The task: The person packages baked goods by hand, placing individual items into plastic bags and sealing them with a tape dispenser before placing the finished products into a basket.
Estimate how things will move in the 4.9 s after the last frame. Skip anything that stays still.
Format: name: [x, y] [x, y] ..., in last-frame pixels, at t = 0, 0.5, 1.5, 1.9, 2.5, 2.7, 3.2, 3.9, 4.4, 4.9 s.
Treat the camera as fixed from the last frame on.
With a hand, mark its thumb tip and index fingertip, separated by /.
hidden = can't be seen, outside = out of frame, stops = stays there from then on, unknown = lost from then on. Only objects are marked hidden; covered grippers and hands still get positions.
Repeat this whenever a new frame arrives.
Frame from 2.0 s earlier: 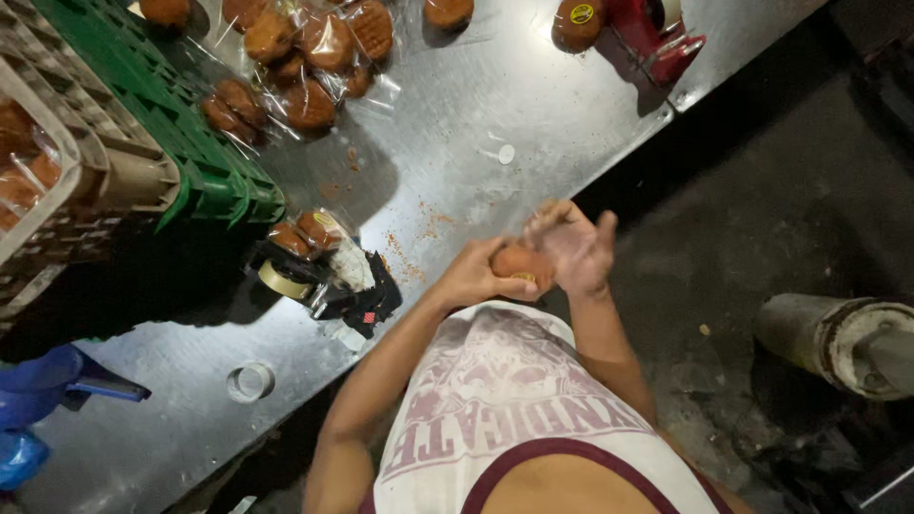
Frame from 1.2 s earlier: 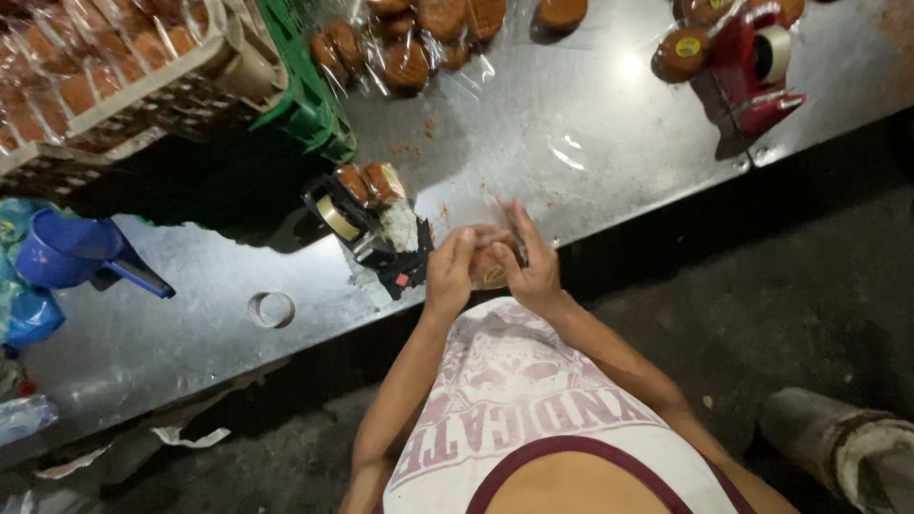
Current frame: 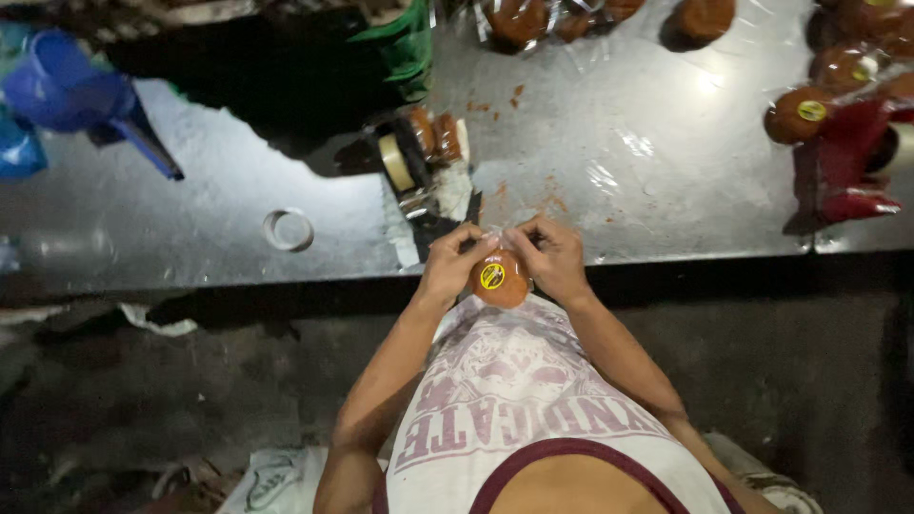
wrapped brown bun with yellow sticker: [500, 277] [409, 245] [406, 232] [414, 262] [494, 178] [487, 172] stops
wrapped brown bun with yellow sticker: outside outside outside outside outside outside outside [475, 236] [412, 251] [417, 258]
left hand: [494, 240]/[495, 243] [431, 247]/[424, 228] [450, 262]/[444, 215] [420, 242]/[444, 235] [392, 223]/[417, 219] [385, 213]/[408, 208] [415, 205]/[434, 192] [486, 244]/[487, 217] [403, 215]/[429, 211] [456, 257]/[448, 229]
right hand: [514, 235]/[518, 238] [440, 263]/[451, 227] [437, 256]/[462, 249] [437, 296]/[436, 242] [488, 190]/[514, 171] [521, 139]/[555, 120] [574, 14]/outside [474, 194]/[483, 194] [463, 199]/[472, 184] [450, 252]/[436, 243]

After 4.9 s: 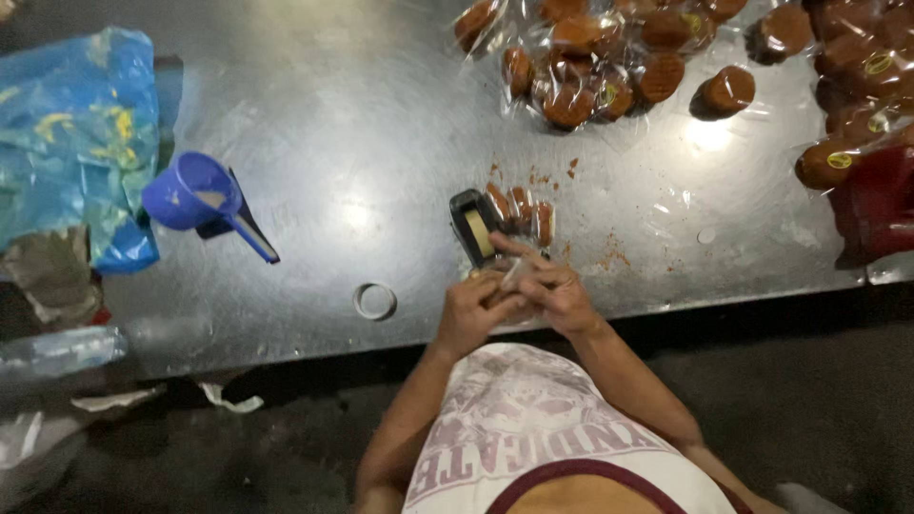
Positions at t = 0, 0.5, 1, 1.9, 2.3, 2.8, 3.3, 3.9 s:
wrapped brown bun with yellow sticker: [510, 296] [504, 323] [497, 303] [500, 288] [538, 266] [546, 225] stops
wrapped brown bun with yellow sticker: [567, 104] [567, 104] [567, 104] [567, 104] [567, 104] [551, 114] [591, 172] [511, 272]
left hand: [525, 294]/[515, 270] [492, 285]/[494, 289] [483, 298]/[487, 281] [506, 306]/[501, 270] [482, 270]/[496, 258] [547, 129]/[516, 98] [577, 195]/[591, 187] [480, 247]/[497, 241]
right hand: [526, 290]/[512, 282] [507, 289]/[515, 285] [489, 313]/[498, 283] [507, 296]/[518, 293] [533, 278]/[545, 262] [557, 268]/[570, 245] [591, 237]/[628, 190] [530, 228]/[531, 236]

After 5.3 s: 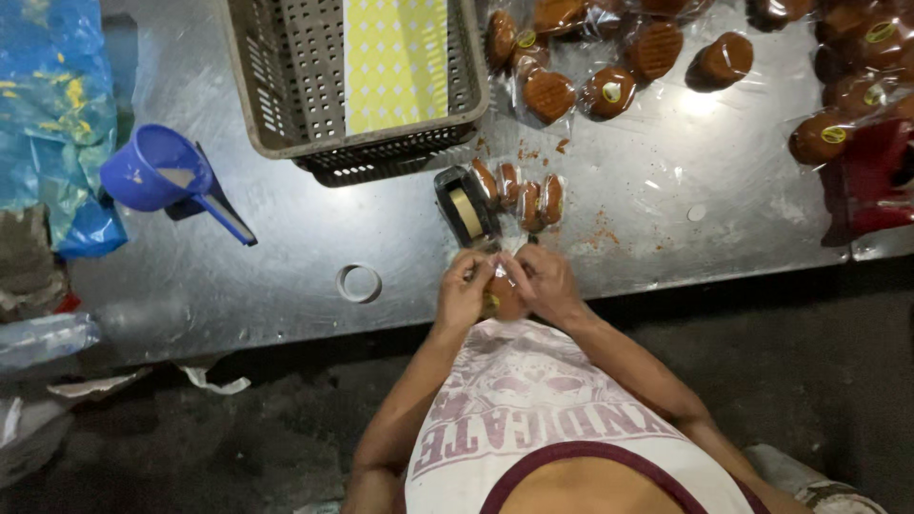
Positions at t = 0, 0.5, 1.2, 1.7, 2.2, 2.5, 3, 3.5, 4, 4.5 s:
wrapped brown bun with yellow sticker: [503, 293] [475, 278] [498, 262] [555, 262] [560, 204] stops
wrapped brown bun with yellow sticker: [548, 96] [548, 96] [548, 96] [548, 96] [544, 93] [592, 165] [518, 266] [494, 283] [482, 286] [479, 283]
left hand: [493, 260]/[492, 267] [465, 273]/[472, 255] [505, 283]/[488, 237] [501, 247]/[523, 243] [552, 119]/[532, 79] [593, 186]/[576, 140] [524, 277]/[515, 246] [476, 253]/[489, 247] [433, 244]/[455, 243] [470, 249]/[439, 220]
right hand: [505, 258]/[517, 265] [478, 253]/[489, 244] [517, 287]/[529, 287] [537, 283]/[553, 247] [535, 248]/[562, 206] [616, 217]/[603, 203] [527, 232]/[530, 191] [519, 229]/[520, 239] [511, 230]/[511, 231] [485, 247]/[470, 240]

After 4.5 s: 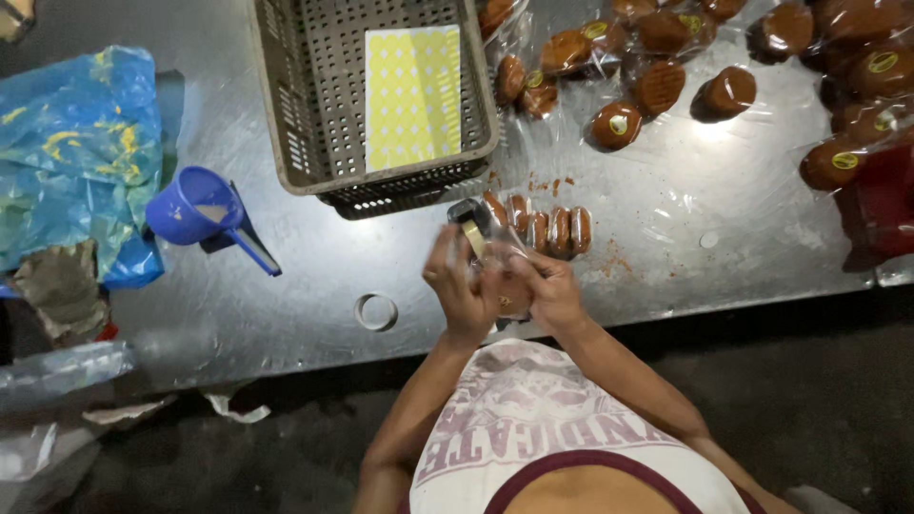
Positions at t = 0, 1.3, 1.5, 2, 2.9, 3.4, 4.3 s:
wrapped brown bun with yellow sticker: [538, 231] [538, 231] [538, 231] [538, 231] [538, 231] [522, 220] [562, 240]
wrapped brown bun with yellow sticker: [560, 230] [560, 230] [560, 230] [560, 230] [560, 230] [544, 219] [580, 242]
wrapped brown bun with yellow sticker: [580, 228] [580, 228] [580, 228] [580, 228] [580, 228] [563, 222] [601, 242]
wrapped brown bun with yellow sticker: [508, 293] [487, 300] [493, 305] [452, 290] [532, 312] [591, 212] [616, 238]
wrapped brown bun: [518, 214] [518, 214] [518, 214] [518, 214] [518, 214] [505, 205] [542, 236]
left hand: [498, 260]/[469, 234] [492, 284]/[482, 275] [481, 303]/[489, 284] [452, 293]/[445, 263] [513, 293]/[533, 289] [538, 247]/[512, 192] [574, 243]/[559, 216]
right hand: [511, 261]/[497, 254] [500, 304]/[494, 277] [507, 300]/[520, 271] [493, 284]/[505, 286] [539, 331]/[543, 282] [536, 241]/[574, 207] [584, 239]/[629, 203]

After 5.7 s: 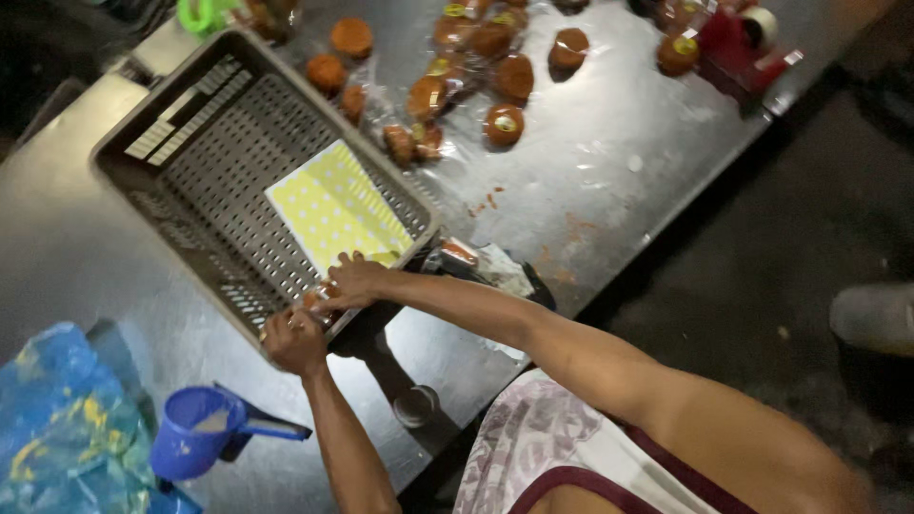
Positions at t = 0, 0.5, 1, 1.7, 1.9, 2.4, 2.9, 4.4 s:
wrapped brown bun with yellow sticker: [313, 303] [343, 287] stops
wrapped brown bun with yellow sticker: [321, 296] [354, 275] stops
wrapped brown bun with yellow sticker: [331, 288] [364, 265] stops
wrapped brown bun: [303, 311] [334, 297] stops
left hand: [294, 309]/[293, 310] [299, 310]/[298, 314] [335, 275]/[343, 287] [706, 300]/[690, 289] [684, 219]/[668, 208] [734, 164]/[723, 159] [749, 127]/[730, 121] outside
right hand: [317, 316]/[335, 281] [400, 281]/[400, 260] [795, 326]/[758, 340] [773, 386]/[728, 405] [782, 347]/[743, 370] [884, 154]/[849, 174] [854, 129]/[838, 166] outside

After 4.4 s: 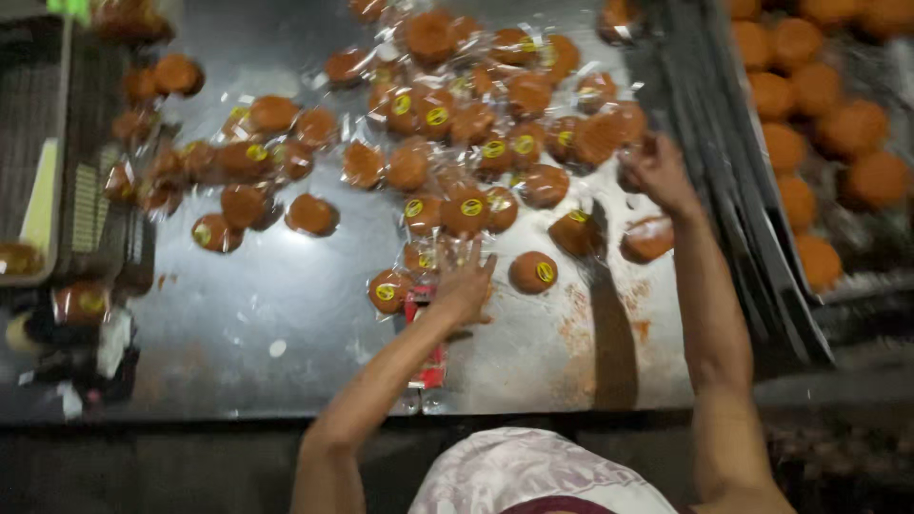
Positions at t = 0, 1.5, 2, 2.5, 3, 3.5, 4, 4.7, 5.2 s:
heap of wrapped brown buns: [478, 136] [302, 201] [302, 161] stops
wrapped brown bun with yellow sticker: [533, 271] [533, 271] [533, 271] [533, 271] [620, 246] [501, 251] stops
wrapped brown bun with yellow sticker: [576, 233] [576, 233] [576, 233] [608, 211] [478, 229] stops
wrapped brown bun: [647, 238] [647, 238] [704, 244] [660, 178] [480, 171] stops
left hand: [487, 316]/[488, 254] [307, 326]/[286, 300] [402, 399]/[349, 373] [439, 427]/[390, 421] [456, 417]/[416, 413] [430, 396]/[398, 380] [428, 452]/[410, 440] [366, 505]/[347, 498] [259, 467]/[250, 450]
right hand: [619, 157]/[641, 133] [369, 233]/[387, 189] [697, 256]/[738, 247] [608, 175]/[642, 141] [595, 238]/[646, 198] [514, 267]/[523, 220] [426, 467]/[408, 420] [370, 342]/[367, 296] [336, 259]/[356, 225]

